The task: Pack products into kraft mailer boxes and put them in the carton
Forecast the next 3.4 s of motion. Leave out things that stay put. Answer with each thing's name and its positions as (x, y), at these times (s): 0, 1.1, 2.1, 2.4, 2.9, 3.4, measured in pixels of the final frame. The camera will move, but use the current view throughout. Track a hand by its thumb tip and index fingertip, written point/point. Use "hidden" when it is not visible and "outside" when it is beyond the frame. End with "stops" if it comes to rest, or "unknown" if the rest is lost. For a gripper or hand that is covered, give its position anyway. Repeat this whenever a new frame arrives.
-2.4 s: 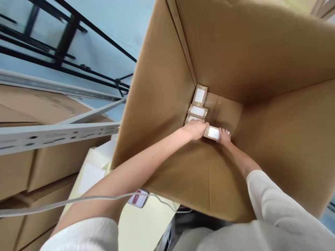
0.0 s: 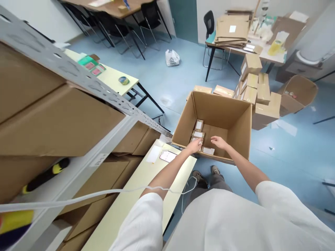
left hand: (201, 144)/(204, 140) outside outside outside outside outside
right hand: (212, 141)/(210, 139) outside outside outside outside outside

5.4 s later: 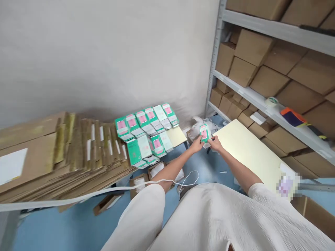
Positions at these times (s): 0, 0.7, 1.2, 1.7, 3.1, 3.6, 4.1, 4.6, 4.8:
green and white product box with pink picture: (205, 134) (243, 141) (247, 138) (248, 135) stops
left hand: (204, 142)/(204, 136) (240, 144)/(243, 142) (244, 138)/(247, 137) (246, 135)/(249, 134) (243, 133)/(247, 129) stops
right hand: (207, 140)/(211, 138) (244, 144)/(248, 146) (249, 138)/(250, 141) (253, 134)/(250, 138) (248, 136)/(251, 132) (248, 135)/(251, 132) (252, 131)/(251, 133) (255, 132)/(255, 131) (250, 133)/(251, 132)

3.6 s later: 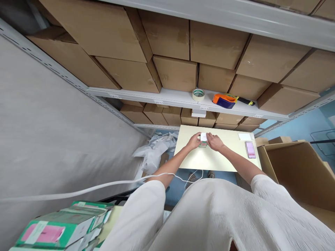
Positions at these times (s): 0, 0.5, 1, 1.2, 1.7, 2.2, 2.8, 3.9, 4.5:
pale green bottle: hidden hidden hidden hidden hidden (205, 140) (203, 139) (205, 135) (209, 132)
round silver and green bottle lid: hidden hidden hidden hidden (205, 138) (205, 138) (203, 138) (211, 129) (216, 119)
left hand: (202, 142)/(202, 133) (203, 143)/(200, 131) (202, 144)/(202, 132) (201, 143)/(203, 132) (202, 143)/(206, 137) (202, 144)/(202, 140) (203, 144)/(201, 138) (202, 141)/(201, 128) (202, 132)/(204, 126)
right hand: (207, 141)/(206, 134) (207, 136)/(207, 136) (209, 133)/(208, 130) (206, 137)/(206, 133) (211, 137)/(209, 130) (210, 137)/(208, 137) (203, 142)/(205, 136) (210, 132)/(212, 127) (214, 122)/(216, 119)

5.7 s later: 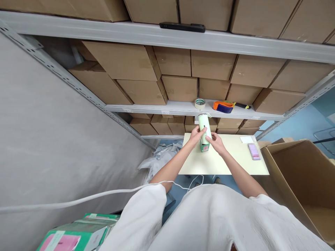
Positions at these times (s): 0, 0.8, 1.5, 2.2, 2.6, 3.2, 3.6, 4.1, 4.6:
pale green bottle: (205, 130) (206, 130) (205, 131) (202, 133) (203, 133) (203, 134) (203, 135) (205, 136) (206, 136)
round silver and green bottle lid: (203, 116) (202, 117) (205, 117) (202, 121) (199, 122) (205, 130) (204, 132) (207, 129) (208, 130)
left hand: (207, 128)/(205, 127) (208, 127)/(205, 127) (207, 127)/(206, 128) (202, 124)/(203, 129) (201, 125)/(202, 129) (206, 136)/(205, 126) (204, 135)/(205, 127) (208, 139)/(207, 129) (210, 141)/(208, 134)
right hand: (206, 136)/(207, 134) (206, 137)/(208, 135) (205, 137)/(206, 135) (209, 132)/(206, 134) (210, 130)/(205, 132) (202, 136)/(206, 122) (201, 137)/(203, 124) (203, 133)/(208, 122) (204, 133)/(208, 124)

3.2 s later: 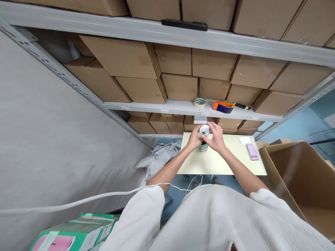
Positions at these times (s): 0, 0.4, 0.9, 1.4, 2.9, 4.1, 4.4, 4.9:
round silver and green bottle lid: (205, 130) (203, 132) (207, 129) (208, 129) (207, 129) (216, 129) (216, 129) (211, 130)
left hand: (206, 136)/(204, 126) (204, 135)/(204, 126) (208, 139)/(207, 129) (210, 141)/(207, 134) (209, 141)/(206, 132) (206, 138)/(206, 129) (206, 138)/(205, 129) (208, 142)/(207, 131)
right hand: (202, 136)/(206, 122) (201, 137)/(203, 124) (202, 132)/(207, 121) (204, 133)/(208, 124) (210, 132)/(212, 122) (221, 123)/(214, 125) (220, 123)/(213, 126) (209, 134)/(209, 123)

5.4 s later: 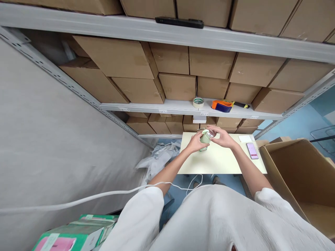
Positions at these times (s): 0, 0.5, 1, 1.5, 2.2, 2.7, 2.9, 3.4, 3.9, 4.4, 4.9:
pale green bottle: (205, 139) (206, 138) (205, 138) (204, 138) (204, 139) (204, 140) (204, 139) (206, 132) (206, 131) (205, 136) (204, 141)
round silver and green bottle lid: (210, 133) (211, 130) (209, 132) (209, 131) (209, 133) (211, 134) (210, 134) (211, 127) (214, 125) (210, 130) (204, 139)
left hand: (208, 144)/(208, 133) (210, 144)/(209, 132) (208, 143)/(207, 132) (207, 143)/(206, 132) (208, 145)/(207, 133) (208, 146)/(207, 135) (208, 146)/(207, 134) (208, 139)/(207, 128) (199, 144)/(202, 139) (198, 144)/(200, 144) (198, 145)/(200, 144)
right hand: (210, 138)/(206, 129) (209, 136)/(209, 125) (213, 130)/(212, 124) (214, 130)/(210, 125) (209, 138)/(205, 127) (207, 139)/(207, 131) (208, 139)/(205, 131) (208, 131)/(209, 124) (211, 129)/(213, 120) (209, 134)/(208, 127) (206, 142)/(201, 136)

